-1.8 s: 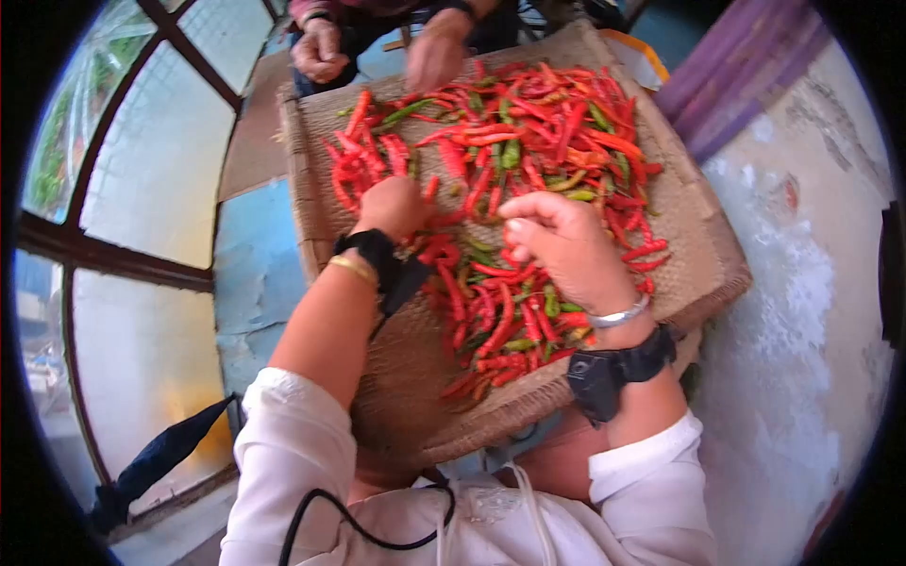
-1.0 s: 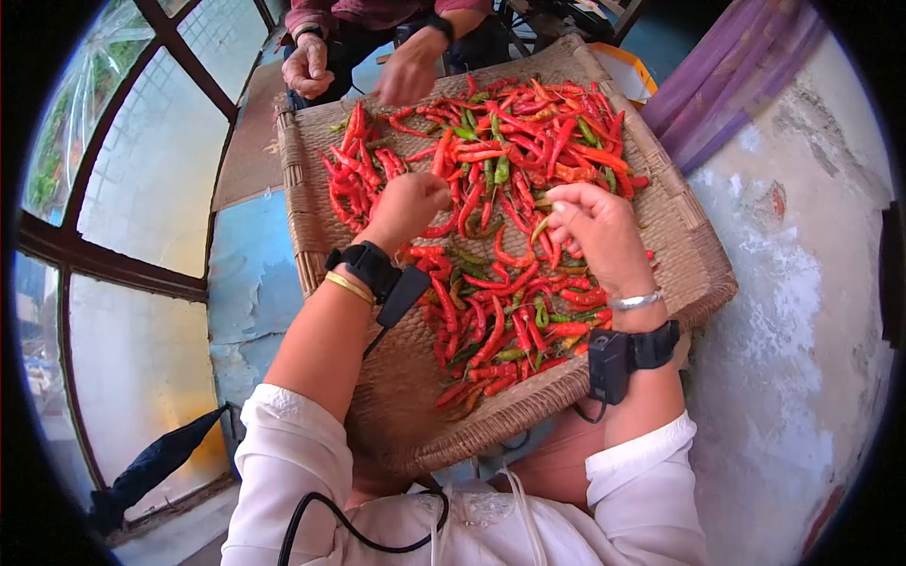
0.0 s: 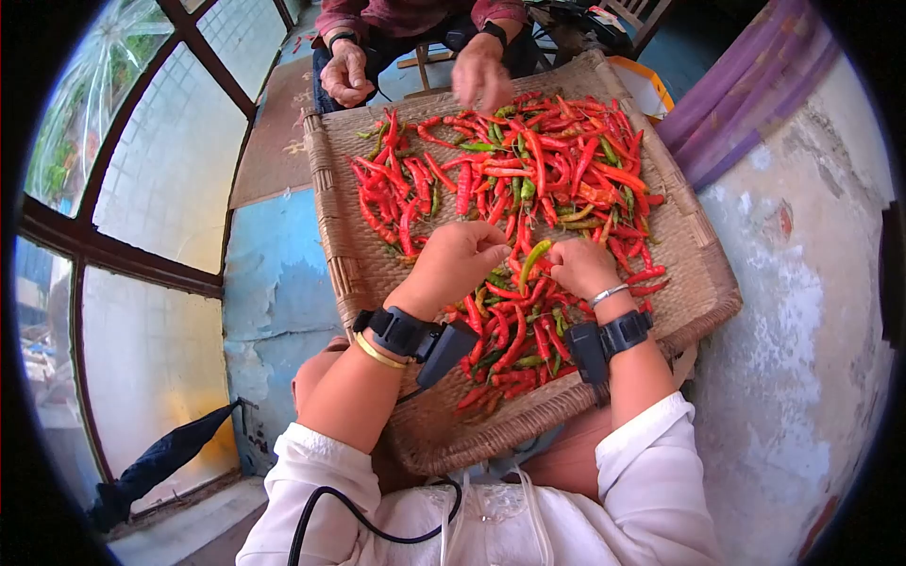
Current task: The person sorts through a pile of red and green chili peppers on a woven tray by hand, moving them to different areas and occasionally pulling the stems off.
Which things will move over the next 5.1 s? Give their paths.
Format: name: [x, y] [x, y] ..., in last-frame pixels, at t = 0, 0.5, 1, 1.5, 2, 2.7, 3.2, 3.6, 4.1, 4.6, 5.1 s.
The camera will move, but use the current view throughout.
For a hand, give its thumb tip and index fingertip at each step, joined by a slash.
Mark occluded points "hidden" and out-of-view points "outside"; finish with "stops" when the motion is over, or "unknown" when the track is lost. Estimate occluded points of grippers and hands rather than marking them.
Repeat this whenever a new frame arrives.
yellow-green chili: [532, 262] [512, 256] [490, 249] stops
straight red chili: hidden [522, 220] [446, 168] [448, 176] [448, 176] [448, 176] [448, 176] hidden hidden hidden hidden
short green chili: hidden hidden hidden hidden hidden hidden [509, 199] [471, 157] [466, 158] hidden hidden
curved red chili: hidden hidden hidden hidden hidden hidden hidden hidden hidden [540, 267] [521, 256]
left hand: [503, 252]/[497, 245] [525, 262]/[520, 266] [497, 195]/[489, 183] [492, 290]/[490, 281] [499, 305]/[505, 292] [506, 300]/[505, 288] [520, 225]/[511, 235] [489, 170]/[491, 190] [480, 165]/[488, 194] [486, 205]/[473, 205] [476, 305]/[486, 295]
right hand: [560, 268]/[560, 267] [527, 248]/[525, 259] [531, 327]/[536, 320] [526, 303]/[520, 296] [528, 302]/[530, 302] [527, 287]/[529, 283] [537, 222]/[534, 237] [525, 293]/[525, 278] [535, 284]/[537, 277] [532, 245]/[526, 234] [527, 271]/[523, 260]

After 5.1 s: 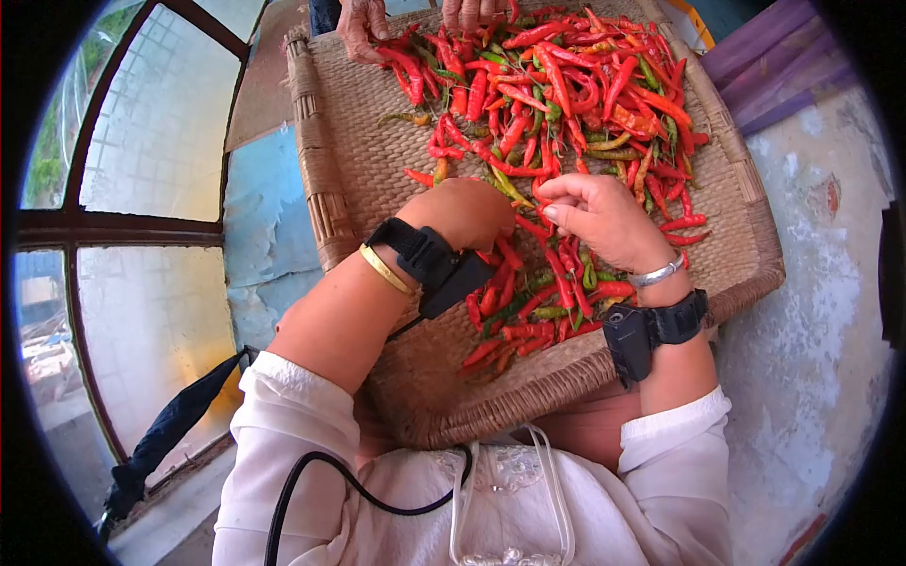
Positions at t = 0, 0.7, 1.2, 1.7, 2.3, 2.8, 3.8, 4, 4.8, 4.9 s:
curved red chili: [542, 188] [565, 198] [565, 198] hidden hidden hidden hidden hidden hidden hidden
slender red chili: hidden hidden [493, 252] [475, 112] hidden hidden hidden hidden hidden hidden
long thick red chili: hidden hidden hidden [565, 202] [465, 82] [451, 95] [451, 95] [451, 95] hidden hidden
left hand: [487, 247]/[499, 233] [479, 240]/[482, 225] [470, 243]/[484, 233] [473, 124]/[468, 116] [482, 146]/[469, 151] [468, 220]/[470, 207] [439, 203]/[440, 193] [448, 215]/[447, 196] [439, 192]/[437, 187] [438, 190]/[434, 191]
right hand: [550, 208]/[546, 194] [558, 283]/[570, 266] [572, 272]/[577, 262] [561, 221]/[562, 229] [557, 183]/[547, 195] [557, 193]/[546, 199] [545, 206]/[534, 204] [541, 208]/[532, 209] stops

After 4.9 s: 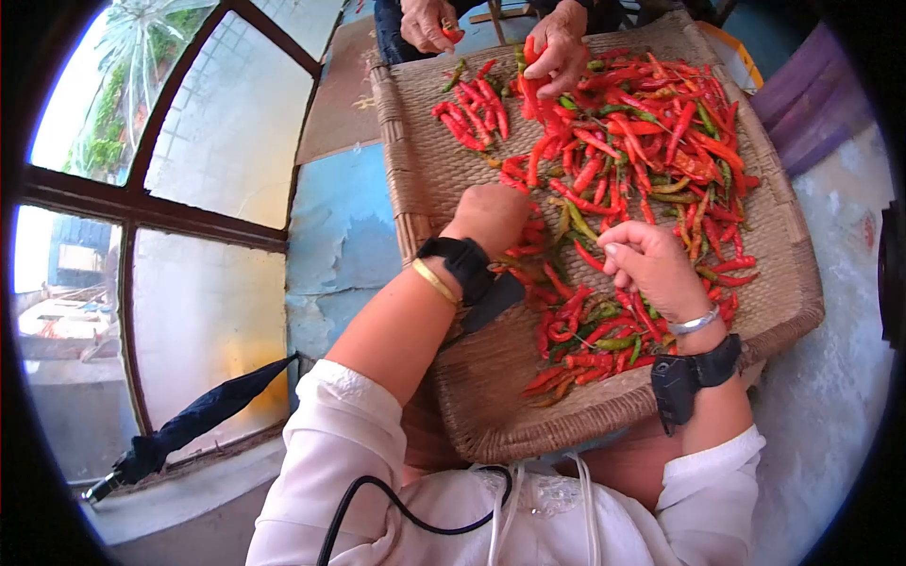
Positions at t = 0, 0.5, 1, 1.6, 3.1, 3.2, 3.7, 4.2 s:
left hand: [515, 222]/[511, 222] [528, 213]/[517, 204] [524, 243]/[517, 231] [541, 178]/[536, 161] [563, 211]/[573, 195] [567, 210]/[575, 197] [581, 235]/[595, 203] [600, 255]/[605, 227]
right hand: [611, 248]/[602, 248] [612, 246]/[604, 248] [606, 248]/[598, 250] [619, 245]/[620, 236] [588, 213]/[595, 212] [595, 214]/[600, 211] [687, 278]/[691, 271] [664, 185]/[672, 165]

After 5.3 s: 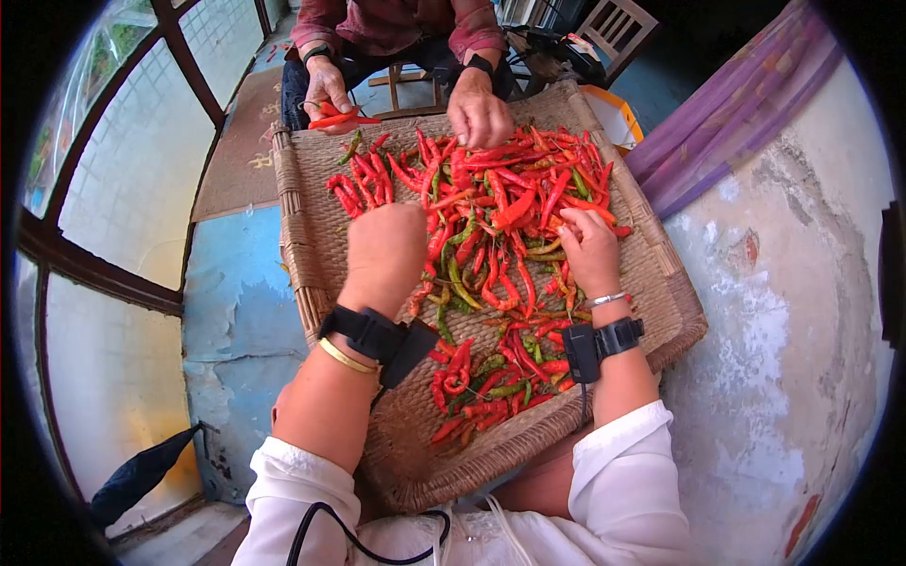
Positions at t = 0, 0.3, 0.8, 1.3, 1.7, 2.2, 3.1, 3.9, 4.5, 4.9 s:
plump red chili: [515, 209] [502, 214] [499, 240] [442, 229] [397, 221] [397, 221] hidden hidden hidden hidden
long orange chili: hidden hidden hidden hidden [548, 235] [520, 244] [435, 179] hidden hidden hidden
left hand: [408, 227]/[404, 230] [441, 248]/[427, 225] [496, 266]/[484, 251] [441, 225]/[432, 196] [490, 268]/[494, 247] [504, 258]/[497, 252] [475, 271]/[467, 255] [449, 221]/[441, 200] [468, 259]/[458, 244] [474, 254]/[484, 218]
right hand: [558, 230]/[562, 211] [516, 229]/[507, 209] [503, 222]/[495, 220] [556, 243]/[565, 231] [565, 243]/[574, 248] [544, 230]/[539, 231] [524, 261]/[525, 240] [513, 231]/[505, 221] [504, 245]/[502, 232] [498, 251]/[496, 248]

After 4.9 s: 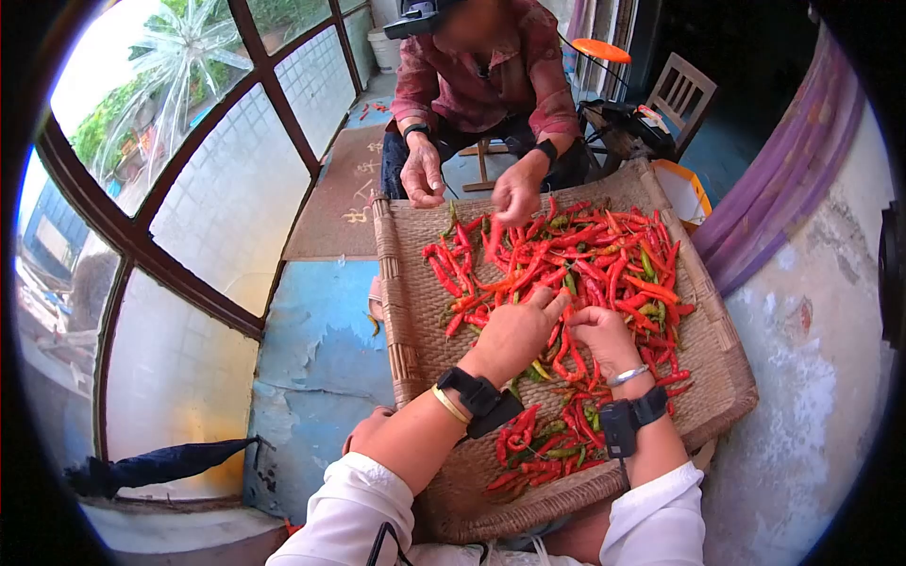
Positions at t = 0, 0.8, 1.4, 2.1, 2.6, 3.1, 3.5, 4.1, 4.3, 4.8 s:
long tapered red chili: hidden hidden [550, 335] [533, 271] [468, 304] [468, 304] [468, 304] hidden hidden hidden
bright red chili: hidden hidden hidden [635, 313] [567, 320] hidden hidden hidden hidden hidden
left hand: [548, 329]/[559, 298] [491, 319]/[493, 313] [525, 343]/[527, 329] [515, 320]/[514, 305] [567, 352]/[559, 337] [478, 295]/[462, 267] [539, 352]/[539, 329] [496, 303]/[487, 290] [489, 295]/[480, 272] [548, 351]/[559, 326]
right hand: [569, 327]/[568, 324] [555, 300]/[552, 288] [554, 343]/[563, 338] [636, 326]/[644, 312] [569, 331]/[559, 345] [580, 331]/[583, 306] [572, 336]/[577, 321] [601, 320]/[604, 316] [590, 336]/[599, 327] [583, 355]/[592, 359]

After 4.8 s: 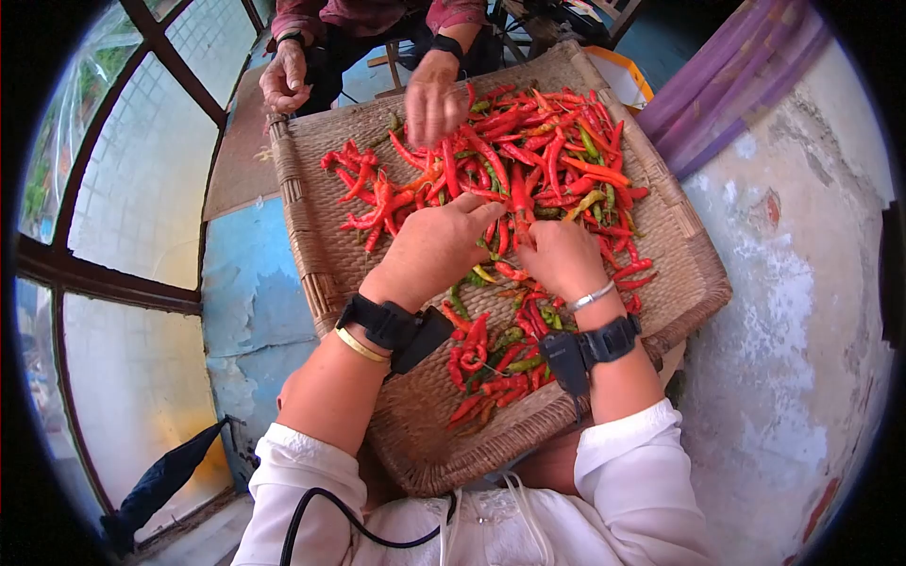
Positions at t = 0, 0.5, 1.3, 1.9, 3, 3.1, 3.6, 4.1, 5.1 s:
thick orange-red chili: hidden hidden [511, 197] [472, 204] hidden hidden hidden hidden hidden
wrinkled red chili: hidden hidden hidden hidden hidden hidden [468, 225] [443, 220] hidden
left hand: [483, 249]/[492, 217] [472, 212]/[468, 198] [490, 231]/[473, 232] [467, 246]/[462, 221] [376, 198]/[363, 202] [389, 204]/[378, 206] [456, 245]/[456, 225] [437, 257]/[433, 245] [411, 244]/[400, 239]
right hand: [528, 250]/[540, 253] [541, 210]/[545, 207] [479, 248]/[485, 253] [493, 245]/[489, 266] [465, 253]/[467, 235] [471, 259]/[466, 232] [489, 220]/[477, 211] [486, 271]/[494, 258] [479, 273]/[491, 266]

